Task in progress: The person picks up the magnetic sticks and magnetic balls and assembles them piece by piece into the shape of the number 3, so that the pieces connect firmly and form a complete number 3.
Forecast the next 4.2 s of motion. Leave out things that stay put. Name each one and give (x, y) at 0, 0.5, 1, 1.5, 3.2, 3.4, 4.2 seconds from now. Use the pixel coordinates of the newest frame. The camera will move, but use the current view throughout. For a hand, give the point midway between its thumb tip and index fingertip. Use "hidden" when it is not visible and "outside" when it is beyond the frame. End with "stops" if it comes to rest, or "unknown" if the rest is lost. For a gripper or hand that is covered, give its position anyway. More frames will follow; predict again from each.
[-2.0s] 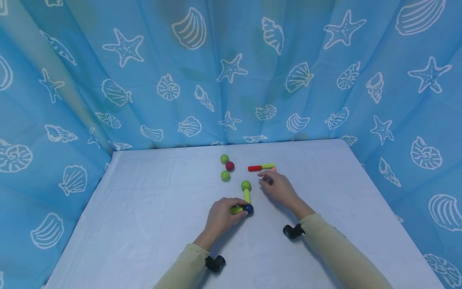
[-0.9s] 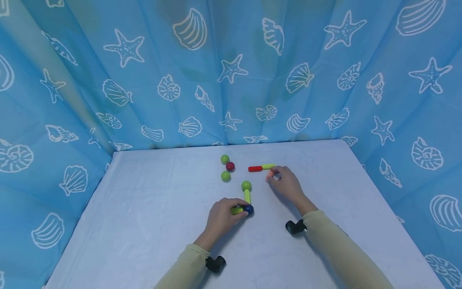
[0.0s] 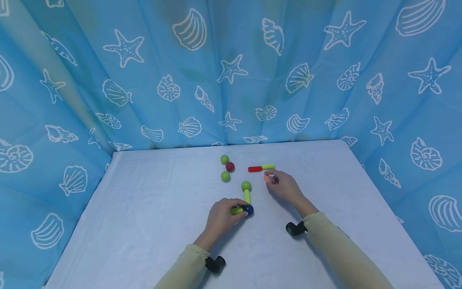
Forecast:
orange magnetic stick: (268, 179) (266, 181) (265, 182) (263, 180) (245, 175) stops
right hand: (268, 177) (266, 180) (266, 180) (264, 178) (248, 170) stops

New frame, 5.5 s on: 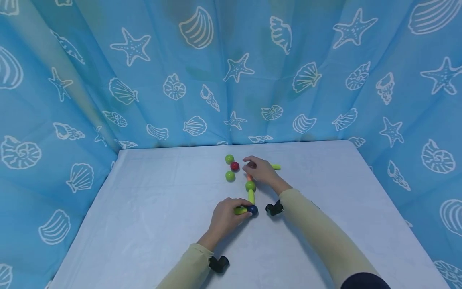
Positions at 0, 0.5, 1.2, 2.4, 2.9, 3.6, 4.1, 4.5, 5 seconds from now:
red magnetic ball: (235, 166) (235, 166) (235, 165) (244, 164) (249, 163) (250, 165) (250, 166) (251, 167) (253, 169)
right hand: (246, 163) (242, 163) (237, 164) (247, 162) (252, 161) (253, 163) stops

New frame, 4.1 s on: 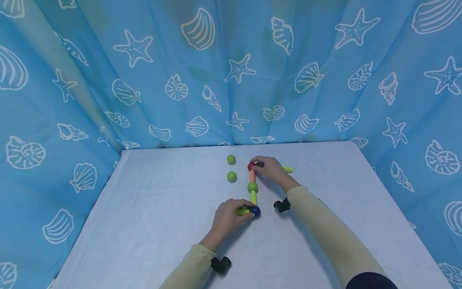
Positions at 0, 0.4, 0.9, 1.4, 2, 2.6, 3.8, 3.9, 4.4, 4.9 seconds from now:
red magnetic stick: hidden hidden hidden (268, 167) (271, 166) (271, 168) (272, 177) stops
right hand: (254, 164) (256, 165) (258, 166) (263, 166) (274, 165) (274, 169) (278, 178) stops

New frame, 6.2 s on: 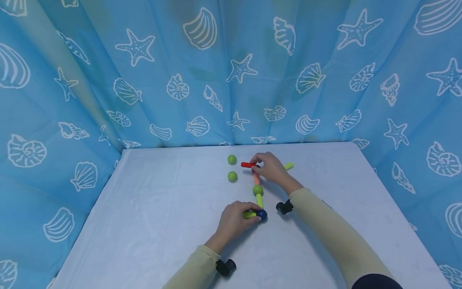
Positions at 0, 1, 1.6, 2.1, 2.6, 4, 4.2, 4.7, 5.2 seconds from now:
left hand: (263, 211) (263, 211) (263, 210) (263, 211) (264, 211) (241, 196) (236, 193) (231, 183) (232, 177)

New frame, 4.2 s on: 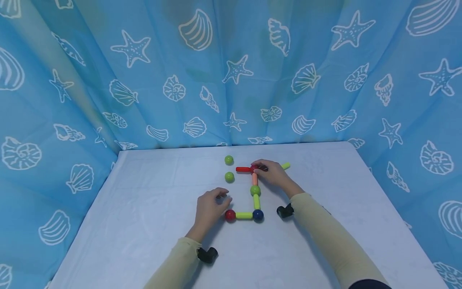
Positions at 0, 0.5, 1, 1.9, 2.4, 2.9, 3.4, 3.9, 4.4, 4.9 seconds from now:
left hand: (234, 194) (228, 183) (229, 177) (233, 174) (234, 171) stops
right hand: (256, 167) (256, 168) (256, 168) (256, 167) (257, 167) (257, 168) (257, 168) (257, 167) (258, 166) (269, 169)

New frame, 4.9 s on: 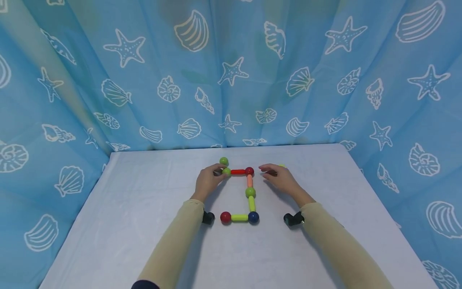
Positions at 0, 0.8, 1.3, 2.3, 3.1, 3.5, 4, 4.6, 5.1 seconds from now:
lime green magnetic stick: (282, 166) (278, 168) (277, 170) (272, 183) (270, 191) (269, 191) (269, 189) (258, 184) (243, 186)
right hand: (264, 170) (280, 166) (279, 169) (275, 183) (273, 190) (273, 190) (272, 188) (261, 183) (247, 185)

